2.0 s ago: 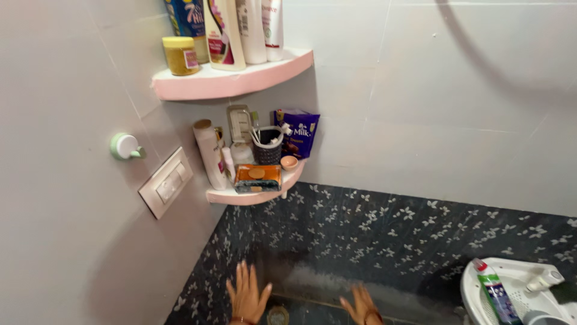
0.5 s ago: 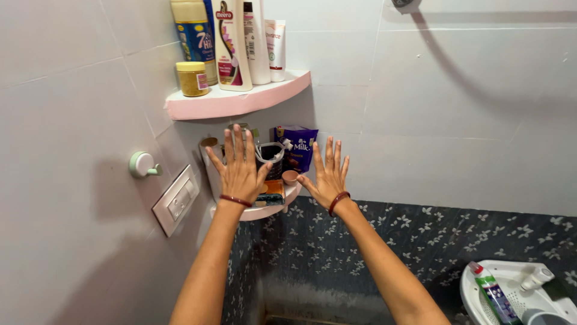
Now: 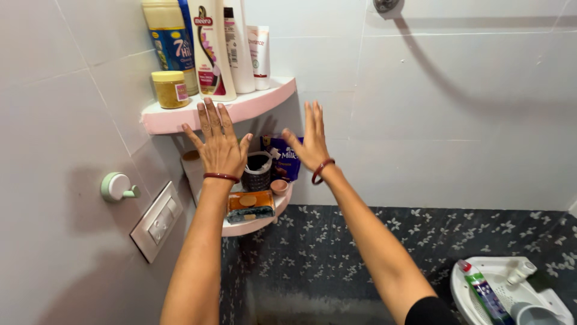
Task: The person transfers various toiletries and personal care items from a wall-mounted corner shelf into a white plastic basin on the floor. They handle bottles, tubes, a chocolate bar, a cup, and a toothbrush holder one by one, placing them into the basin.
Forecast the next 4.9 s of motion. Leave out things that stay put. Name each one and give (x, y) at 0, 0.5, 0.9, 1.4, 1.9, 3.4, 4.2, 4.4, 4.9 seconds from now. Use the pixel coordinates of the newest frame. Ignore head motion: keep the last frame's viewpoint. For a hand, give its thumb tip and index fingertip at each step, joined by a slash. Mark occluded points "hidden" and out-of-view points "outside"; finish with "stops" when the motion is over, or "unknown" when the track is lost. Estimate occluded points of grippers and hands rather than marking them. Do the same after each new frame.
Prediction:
white squeeze tube: (259, 57) (259, 57) (282, 49) (299, 150) (257, 180) (242, 186) stops
white bottle with tan cap and black label band: (238, 45) (238, 45) (238, 45) (238, 45) (238, 45) (238, 45) (289, 62) (309, 88) (275, 169)
left hand: (251, 135)/(218, 103) (238, 135)/(216, 99) (219, 142)/(223, 102) (219, 143)/(223, 103) (218, 142)/(222, 101) (222, 144)/(222, 102) (224, 145)/(224, 104) stops
right hand: (284, 133)/(308, 104) (266, 73)/(284, 53) (280, 75)/(296, 58) (288, 173)/(294, 158) (250, 200)/(257, 175) (270, 111)/(277, 101) (283, 76)/(304, 52) (301, 120)/(312, 99) (277, 196)/(281, 175)

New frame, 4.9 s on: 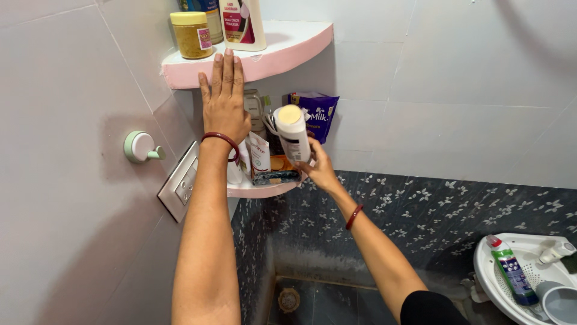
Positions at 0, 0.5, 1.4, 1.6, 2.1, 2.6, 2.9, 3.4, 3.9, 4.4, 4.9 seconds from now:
white bottle with tan cap and black label band: (293, 137) (289, 135) (280, 143) stops
cream shampoo bottle with gold pump: (242, 20) (242, 20) (242, 20) (242, 20) outside (353, 59) (344, 129) (309, 150) (240, 220) (195, 260) (185, 252)
small yellow jar: (191, 35) (191, 35) (191, 35) (191, 35) (191, 35) (191, 35) (191, 35) (191, 35) (191, 35) (166, 23) (207, 185)
left hand: (239, 109)/(234, 58) (240, 110)/(234, 58) (237, 111)/(232, 59) (236, 110)/(232, 59) (235, 112)/(229, 58) (233, 109)/(227, 56) (234, 111)/(227, 55) (280, 149)/(249, 109) (256, 226)/(242, 206) (218, 257)/(206, 233) (208, 256)/(180, 204)
right hand: (295, 164)/(299, 141) (285, 164)/(292, 142) (304, 85)/(328, 64) (253, 30)/outside (241, 24)/outside (323, 100)/(341, 75) (327, 154)/(344, 135) (303, 185)/(307, 151) (258, 108)/(257, 92) (160, 41)/outside (222, 206)/(216, 153)

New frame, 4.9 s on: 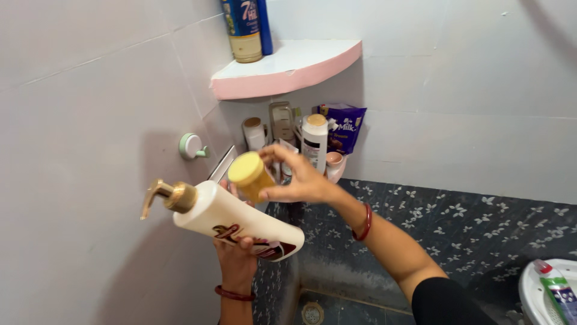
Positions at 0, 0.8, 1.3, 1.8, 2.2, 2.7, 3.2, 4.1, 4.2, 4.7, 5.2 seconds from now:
cream shampoo bottle with gold pump: (236, 224) (247, 248) (222, 296) (212, 316) (229, 295) (256, 246) (304, 250) (502, 271) (506, 274) (480, 288) (474, 299)
small yellow jar: (252, 177) (276, 226) (253, 265) (243, 284) (248, 265) (276, 223) (329, 233) (552, 267) (553, 271) (510, 284) (494, 300)
blue cleaner bottle with red cap: (265, 25) (265, 25) (265, 25) (257, 16) (256, 16) (285, 173) (371, 179) (559, 318) outside outside outside
left hand: (251, 236)/(227, 196) (239, 269)/(256, 231) (238, 290)/(248, 242) (239, 289)/(238, 240) (237, 289)/(237, 230) (252, 264)/(265, 227) (307, 268)/(310, 221) (510, 283)/(496, 239) (512, 286)/(499, 243) (488, 297)/(482, 263) (478, 312)/(471, 283)
right hand: (262, 197)/(257, 154) (295, 145)/(291, 126) (262, 22)/(274, 10) (270, 23)/(276, 20) (293, 3)/outside (319, 179)/(314, 173) (383, 197)/(377, 191) outside outside outside outside

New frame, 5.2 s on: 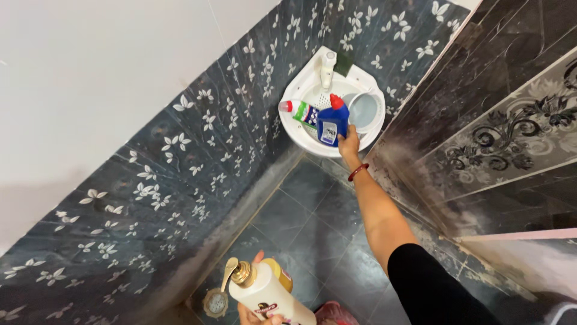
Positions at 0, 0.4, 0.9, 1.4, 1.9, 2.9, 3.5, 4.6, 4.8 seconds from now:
cream shampoo bottle with gold pump: (269, 297) (273, 286) (312, 259) (315, 114) (318, 92) (309, 94) stops
small yellow jar: (280, 275) (286, 263) (290, 245) (262, 252) (235, 298) (278, 218) (317, 103) (328, 114) (328, 114)
left hand: (280, 312)/(258, 258) (285, 299)/(267, 255) (323, 277)/(313, 246) (261, 253)/(251, 237) (235, 298)/(222, 283) (286, 229)/(257, 209) (262, 270)/(236, 255) outside outside
right hand: (337, 132)/(345, 123) (330, 142)/(340, 137) (317, 279)/(306, 240) (311, 127)/(324, 92) (316, 98)/(323, 78) (282, 230)/(278, 199) (313, 112)/(318, 94) (276, 217)/(271, 203) (228, 224)/(222, 208)

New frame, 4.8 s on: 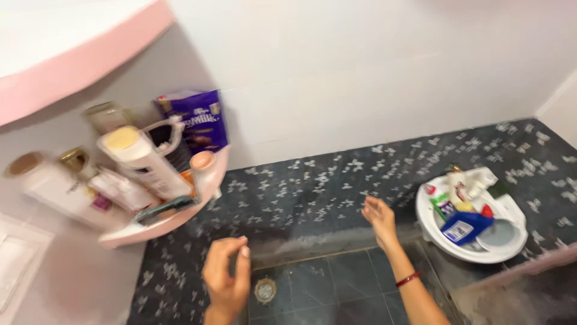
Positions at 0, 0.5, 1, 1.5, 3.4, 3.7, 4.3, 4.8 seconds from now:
pale yellow bottle with blue label: hidden outside outside outside (532, 274) (483, 260) (477, 192) (502, 184)
left hand: (243, 248)/(241, 241) (13, 165)/outside (26, 174)/outside (10, 175)/outside unknown
right hand: (366, 207)/(366, 198) (177, 92)/(176, 61) outside outside (495, 269)/(523, 272) (458, 259)/(482, 260) (461, 199)/(491, 198) (493, 187)/(519, 188)

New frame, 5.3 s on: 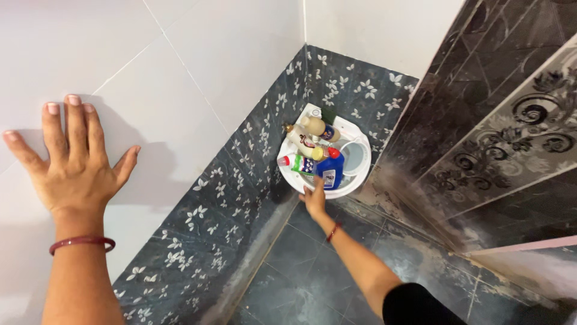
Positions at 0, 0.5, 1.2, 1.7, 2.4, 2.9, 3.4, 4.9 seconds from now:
white squeeze tube: outside outside outside outside outside outside outside (164, 296)
white bottle with tan cap and black label band: outside outside outside outside outside outside outside (330, 253)
left hand: (132, 142)/(88, 106) (145, 189)/(99, 156) unknown
right hand: (304, 185)/(313, 175) (326, 254)/(335, 240) (212, 314)/(208, 291) outside outside outside outside (327, 286)/(338, 244)

